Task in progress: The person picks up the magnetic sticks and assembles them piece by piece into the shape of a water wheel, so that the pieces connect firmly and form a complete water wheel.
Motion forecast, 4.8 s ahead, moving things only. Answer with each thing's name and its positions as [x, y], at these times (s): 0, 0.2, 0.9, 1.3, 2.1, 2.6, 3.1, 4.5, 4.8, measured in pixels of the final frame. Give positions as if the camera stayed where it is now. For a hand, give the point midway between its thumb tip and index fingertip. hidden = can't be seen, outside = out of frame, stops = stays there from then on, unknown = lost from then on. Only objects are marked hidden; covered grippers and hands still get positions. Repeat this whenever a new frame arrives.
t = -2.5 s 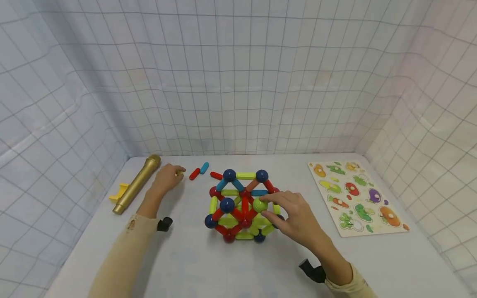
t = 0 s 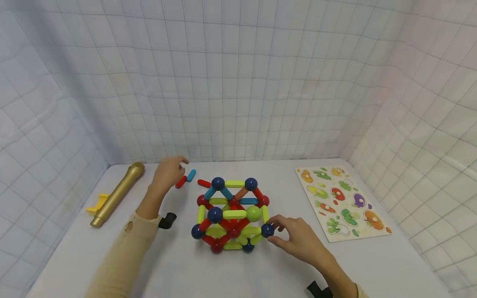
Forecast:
red magnetic stick: [181, 181] [185, 178] [228, 193] [272, 208] [264, 221] [263, 221] [262, 224] [257, 225] [257, 225]
left hand: [182, 167] [178, 177] unknown

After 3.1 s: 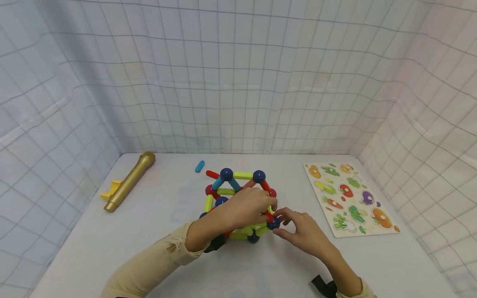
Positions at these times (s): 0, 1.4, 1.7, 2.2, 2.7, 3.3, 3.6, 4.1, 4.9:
light blue magnetic stick: [200, 166] hidden [203, 169] [218, 186] [224, 188] [220, 192] stops
red magnetic stick: [212, 175] [212, 175] [212, 175] [212, 175] [212, 175] [212, 175] [215, 165] [218, 152] [255, 191]
left hand: [264, 216] [181, 175] [196, 165] [212, 179] [220, 174] [207, 163] [209, 177] [212, 147] [253, 176]

